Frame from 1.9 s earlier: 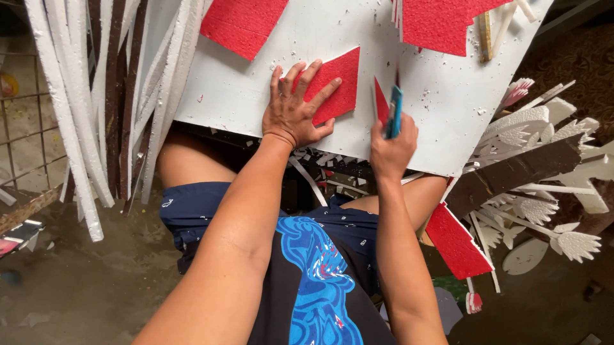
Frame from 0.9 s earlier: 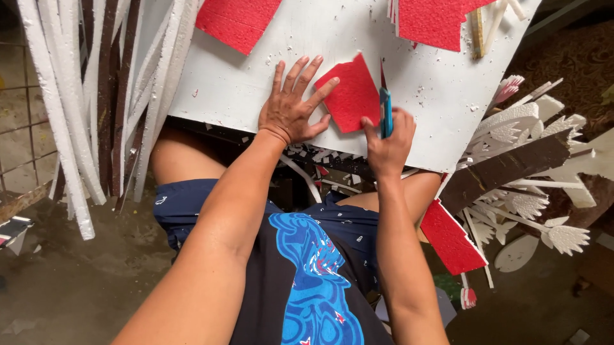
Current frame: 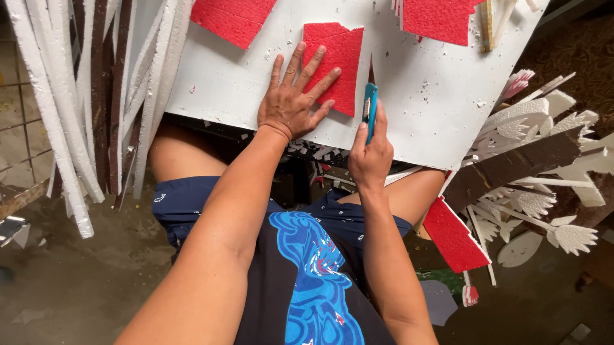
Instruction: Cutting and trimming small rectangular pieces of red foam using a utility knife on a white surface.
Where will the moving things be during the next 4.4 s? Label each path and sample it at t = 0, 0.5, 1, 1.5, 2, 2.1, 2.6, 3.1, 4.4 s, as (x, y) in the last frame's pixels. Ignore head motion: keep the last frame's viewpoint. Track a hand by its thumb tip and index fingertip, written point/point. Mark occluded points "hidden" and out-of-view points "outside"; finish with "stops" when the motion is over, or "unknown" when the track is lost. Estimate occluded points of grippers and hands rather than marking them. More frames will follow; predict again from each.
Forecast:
blue utility knife: (369, 103) (362, 76) (361, 72) (361, 74) (360, 86) (360, 87) (358, 101) (357, 114) (361, 156)
right hand: (365, 126)/(379, 101) (358, 98)/(374, 71) (357, 97)/(372, 68) (357, 98)/(370, 67) (356, 109)/(370, 80) (356, 111)/(370, 81) (353, 125)/(367, 94) (355, 138)/(366, 107) (360, 178)/(369, 147)

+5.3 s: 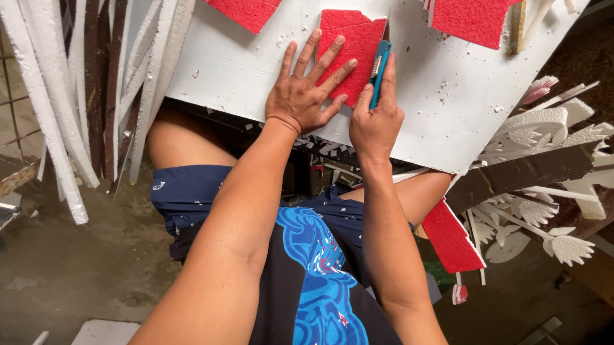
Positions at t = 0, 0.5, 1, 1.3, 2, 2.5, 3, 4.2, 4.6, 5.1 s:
blue utility knife: (381, 63) (380, 59) (377, 69) (373, 84) (370, 111) (370, 130) (369, 165) (379, 65) (378, 61) (372, 89)
right hand: (372, 88)/(394, 54) (370, 85)/(394, 48) (366, 97)/(388, 60) (363, 111)/(385, 75) (366, 138)/(380, 102) (366, 157)/(378, 122) (369, 187)/(377, 154) (372, 89)/(392, 56) (369, 85)/(392, 49) (365, 116)/(383, 80)

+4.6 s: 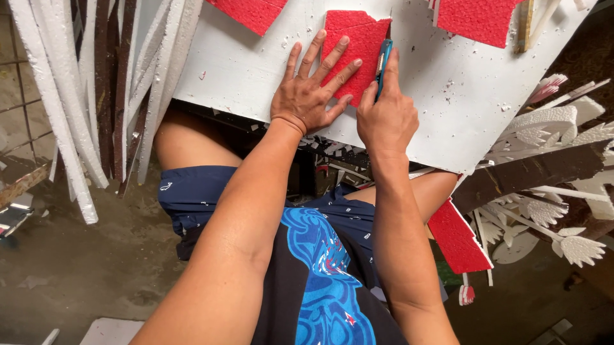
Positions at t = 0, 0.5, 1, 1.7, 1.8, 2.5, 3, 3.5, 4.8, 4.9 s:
blue utility knife: (383, 60) (377, 89) (379, 153) (388, 51) (383, 53) (383, 164) (396, 68) (386, 99) (395, 106) (394, 106)
red foam piece: (355, 56) (354, 57) (354, 58) (351, 59) (353, 57) (354, 54) (371, 67) (362, 74) (351, 60) (350, 59)
thin red foam strip: hidden hidden (381, 66) (386, 25) (387, 29) (356, 176) hidden hidden hidden hidden
left hand: (353, 96)/(363, 58) (352, 97)/(362, 57) (352, 97)/(363, 57) (350, 96)/(353, 50) (347, 96)/(354, 51) (354, 94)/(352, 50) (340, 85)/(359, 60) (353, 101)/(357, 60) (352, 90)/(357, 53) (349, 90)/(355, 53)
right hand: (374, 85)/(397, 48) (370, 115)/(388, 80) (378, 177)/(388, 142) (380, 63)/(387, 72) (379, 65)/(385, 70) (372, 176)/(376, 174) (367, 92)/(398, 77) (362, 106)/(383, 111) (380, 122)/(379, 118) (379, 120)/(377, 114)

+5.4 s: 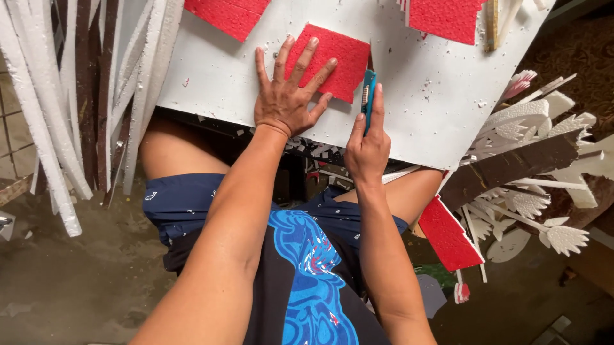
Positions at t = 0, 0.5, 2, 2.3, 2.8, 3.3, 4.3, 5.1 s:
blue utility knife: (368, 91) (358, 85) (357, 78) (358, 78) (357, 80) (358, 77) (357, 100) (356, 128)
right hand: (364, 116)/(381, 87) (356, 110)/(369, 82) (355, 107)/(368, 77) (355, 108)/(367, 78) (355, 108)/(368, 80) (356, 108)/(368, 74) (357, 134)/(367, 97) (354, 157)/(365, 124)

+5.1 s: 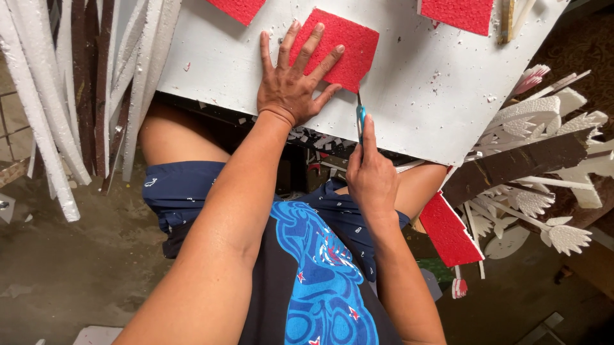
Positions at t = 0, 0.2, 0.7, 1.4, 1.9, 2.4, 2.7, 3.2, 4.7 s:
blue utility knife: (361, 120) (361, 147) (377, 70) (366, 63) (365, 77) (361, 113) (364, 150) (368, 67) (362, 117)
right hand: (358, 149)/(370, 116) (360, 174)/(368, 141) (373, 102)/(389, 68) (364, 95)/(378, 60) (361, 111)/(375, 74) (357, 144)/(370, 110) (361, 176)/(374, 149) (365, 97)/(381, 65) (359, 147)/(371, 113)

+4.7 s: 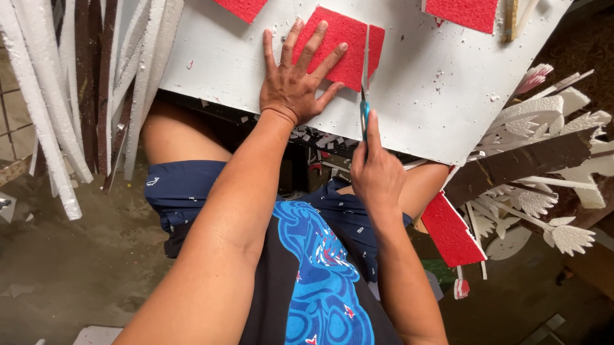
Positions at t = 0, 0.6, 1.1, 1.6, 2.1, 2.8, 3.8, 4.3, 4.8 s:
blue utility knife: (365, 115) (390, 71) (385, 70) (434, 104) (426, 94) stops
red foam piece: (332, 49) (331, 49) (332, 48) (334, 51) (335, 50) outside outside outside outside
wide red foam trapezoid: (242, 8) (242, 8) (242, 8) (242, 8) (242, 8) (242, 8) (242, 8) outside outside
left hand: (345, 84)/(348, 42) (345, 85)/(344, 40) (346, 85)/(342, 39) (339, 89)/(345, 41) (333, 83)/(339, 50) (437, 1)/outside (314, 60)/(321, 21) (324, 44)/outside outside
right hand: (362, 146)/(374, 111) (383, 90)/(383, 84) (377, 85)/(382, 91) (426, 108)/(429, 107) (419, 103)/(427, 95) (422, 105)/(430, 99) (417, 103)/(424, 103) (421, 105)/(427, 99) (421, 103)/(432, 93)

